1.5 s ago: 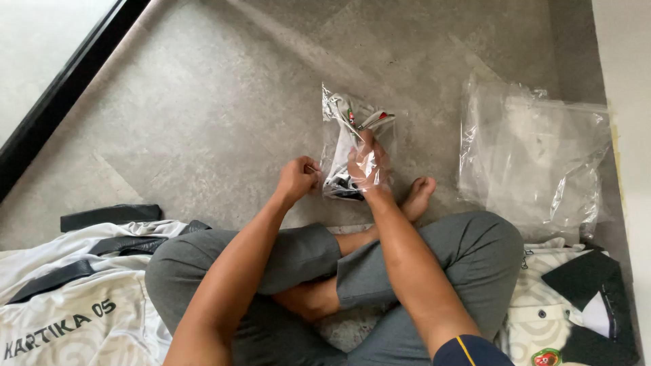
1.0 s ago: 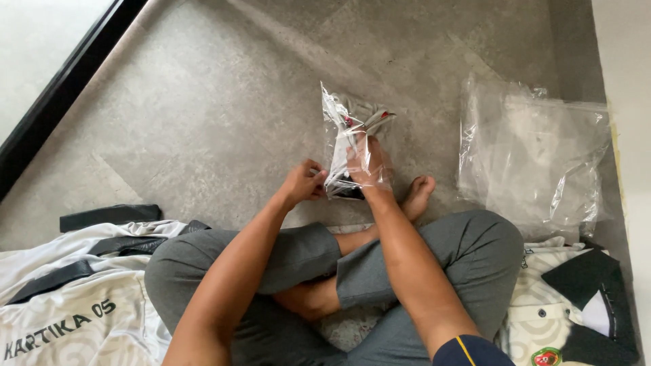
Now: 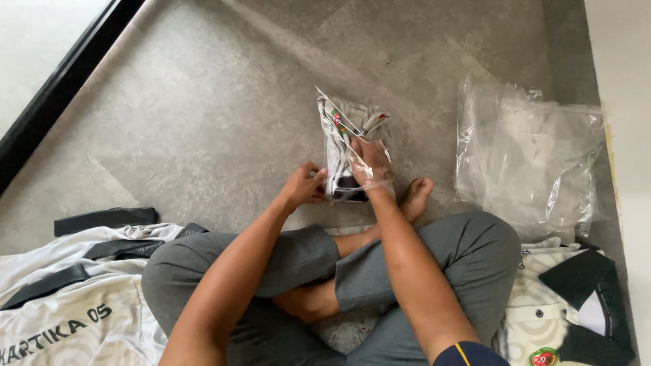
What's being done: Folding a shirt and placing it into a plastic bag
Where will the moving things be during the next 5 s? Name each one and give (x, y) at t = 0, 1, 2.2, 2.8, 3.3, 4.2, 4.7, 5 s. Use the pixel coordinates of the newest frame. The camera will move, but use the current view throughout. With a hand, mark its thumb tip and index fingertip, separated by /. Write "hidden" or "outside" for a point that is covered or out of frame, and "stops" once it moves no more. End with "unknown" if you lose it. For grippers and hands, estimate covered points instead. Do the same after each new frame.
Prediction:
folded white polo shirt with dark collar: (354, 148) (351, 149) (353, 149) (353, 150) (350, 151) (346, 151) (337, 151) (340, 154)
clear plastic bag: (356, 146) (353, 148) (353, 149) (353, 150) (350, 153) (346, 152) (337, 152) (340, 155)
left hand: (327, 170)/(322, 173) (332, 165)/(326, 173) (334, 164)/(327, 172) (327, 155)/(327, 170) (319, 154)/(317, 170) (322, 163)/(310, 163) (325, 169)/(315, 171) (326, 171)/(308, 171)
right hand: (352, 141)/(350, 145) (357, 163)/(348, 151) (339, 157)/(349, 145) (346, 176)/(349, 148) (334, 195)/(334, 161) (318, 162)/(325, 130) (305, 163)/(310, 141) (328, 155)/(352, 132)

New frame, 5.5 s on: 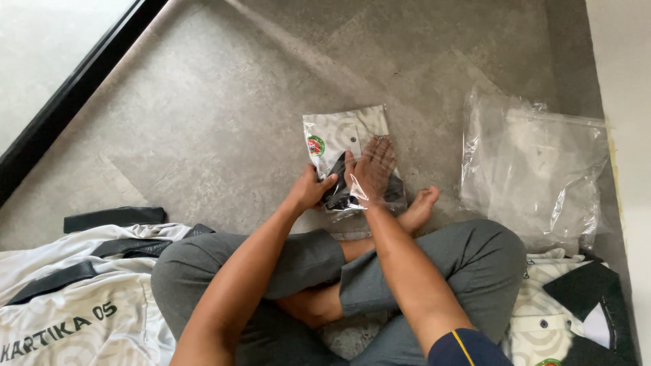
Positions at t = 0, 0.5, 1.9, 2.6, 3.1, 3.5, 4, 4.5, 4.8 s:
folded white polo shirt with dark collar: (352, 159) (352, 159) (353, 155) (352, 154) (350, 152) (345, 157) (341, 153) (330, 157) (324, 159)
clear plastic bag: (352, 161) (352, 160) (353, 158) (352, 158) (350, 156) (345, 161) (342, 157) (330, 160) (325, 161)
left hand: (341, 175)/(320, 174) (333, 173)/(318, 170) (330, 186)/(314, 173) (334, 204)/(313, 179) (330, 196)/(313, 178) (315, 175)/(291, 159) (307, 146)/(293, 128) (284, 135)/(271, 124) (276, 126)/(266, 120)
right hand: (348, 154)/(376, 137) (340, 176)/(356, 146) (334, 189)/(352, 161) (337, 184)/(355, 157) (336, 186)/(351, 157) (318, 210)/(322, 173) (316, 220)/(316, 172) (318, 222)/(311, 180) (318, 222)/(309, 184)

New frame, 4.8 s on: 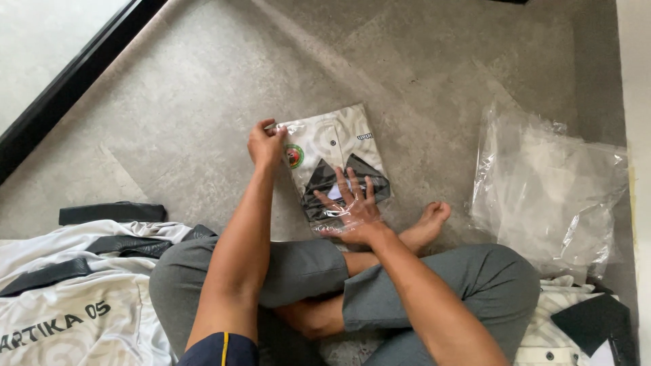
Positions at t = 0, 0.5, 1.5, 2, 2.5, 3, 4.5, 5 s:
folded white polo shirt with dark collar: (332, 167) (328, 161) (333, 165) (335, 158) (335, 160) (336, 160) (329, 160) (326, 154)
clear plastic bag: (332, 170) (328, 166) (332, 169) (335, 162) (335, 164) (337, 164) (330, 163) (327, 157)
left hand: (284, 129)/(272, 122) (270, 129)/(250, 122) (369, 179)/(361, 146) (375, 147)/(363, 109) (371, 158)/(361, 117) (329, 165)/(324, 118) (293, 174)/(282, 175) (295, 169)/(293, 166)
right hand: (322, 234)/(315, 193) (328, 216)/(318, 183) (331, 214)/(359, 180) (333, 208)/(359, 177) (332, 207)/(359, 176) (330, 210)/(357, 178) (315, 244)/(308, 210) (316, 240)/(306, 210)

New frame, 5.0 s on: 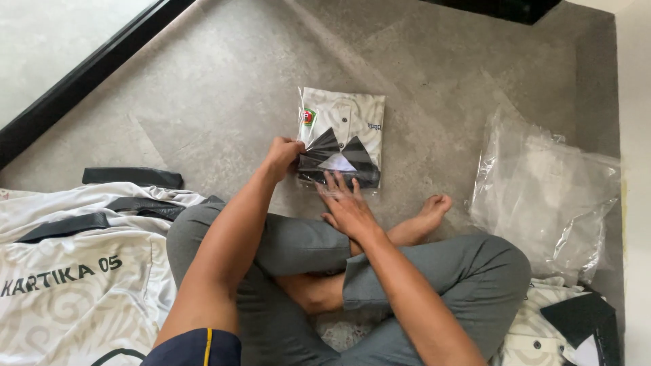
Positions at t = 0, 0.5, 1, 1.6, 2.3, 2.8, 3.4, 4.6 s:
folded white polo shirt with dark collar: (341, 138) (339, 141) (340, 145) (341, 147) (338, 157) (339, 144) (341, 151) (338, 159)
clear plastic bag: (341, 141) (339, 144) (340, 148) (340, 151) (338, 161) (339, 149) (341, 156) (338, 163)
left hand: (309, 151)/(307, 149) (304, 148)/(303, 147) (313, 162)/(294, 150) (306, 190)/(294, 160) (295, 205)/(282, 177) (298, 191)/(282, 163) (308, 174)/(289, 145) (339, 166)/(331, 132)
right hand: (323, 216)/(317, 186) (323, 215)/(317, 179) (328, 203)/(357, 167) (334, 226)/(344, 185) (367, 214)/(373, 199) (381, 195)/(390, 177) (367, 184)/(382, 161) (338, 183)/(349, 156)

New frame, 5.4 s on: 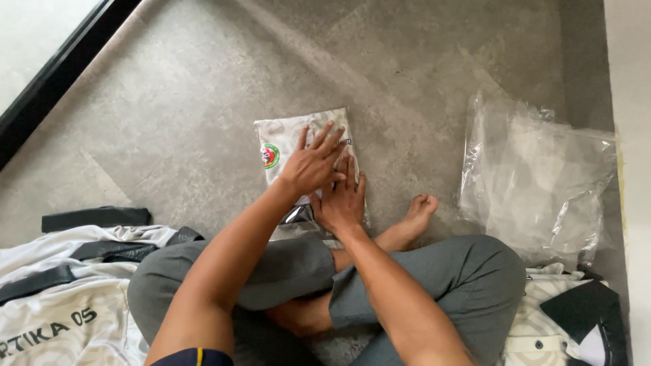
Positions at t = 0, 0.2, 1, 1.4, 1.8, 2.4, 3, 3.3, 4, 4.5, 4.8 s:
folded white polo shirt with dark collar: (308, 166) (309, 163) (310, 166) (309, 165) (307, 173) (327, 163) (321, 153) (321, 154) (319, 148) stops
clear plastic bag: (308, 170) (309, 167) (311, 170) (310, 170) (308, 178) (327, 167) (321, 158) (321, 159) (319, 152) stops
left hand: (346, 181)/(343, 144) (357, 156)/(349, 119) (330, 170)/(320, 125) (309, 154)/(290, 112) (303, 176)/(283, 134) (290, 193)/(265, 180) (281, 192)/(274, 183) (280, 205)/(276, 203) (274, 203)/(264, 201) (280, 199)/(264, 183) (277, 198)/(259, 172)
right hand: (309, 193)/(323, 168) (312, 192)/(326, 169) (309, 193)/(324, 165) (306, 193)/(319, 159) (305, 199)/(319, 166) (356, 170)/(361, 152) (364, 186)/(377, 170) (361, 205)/(377, 177) (363, 201)/(367, 192) (362, 197)/(373, 176) (366, 197)/(373, 181)

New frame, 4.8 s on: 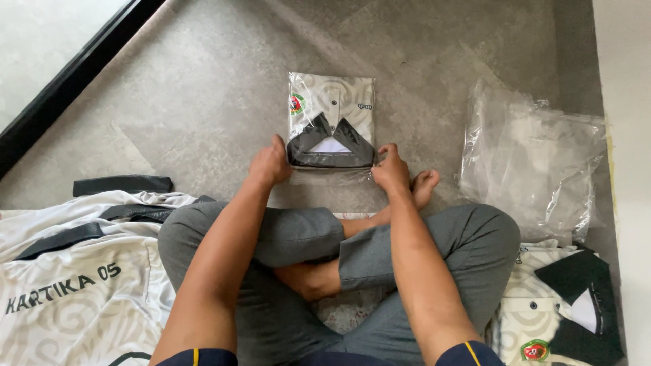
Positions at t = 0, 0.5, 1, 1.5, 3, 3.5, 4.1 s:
folded white polo shirt with dark collar: (332, 122) (331, 122) (331, 114) (332, 113) (344, 157) (334, 149) (335, 144)
clear plastic bag: (332, 126) (331, 127) (331, 117) (332, 114) (344, 157) (334, 149) (335, 144)
left hand: (291, 168)/(276, 143) (293, 171)/(289, 157) (296, 155)/(297, 140) (297, 148)/(299, 135) (293, 121)/(293, 106) (295, 110)/(295, 99) (356, 122)/(343, 89)
right hand: (374, 168)/(380, 154) (376, 168)/(373, 156) (379, 151)/(369, 138) (375, 146)/(374, 134) (389, 119)/(391, 108) (370, 111)/(372, 105) (367, 109)/(368, 101)

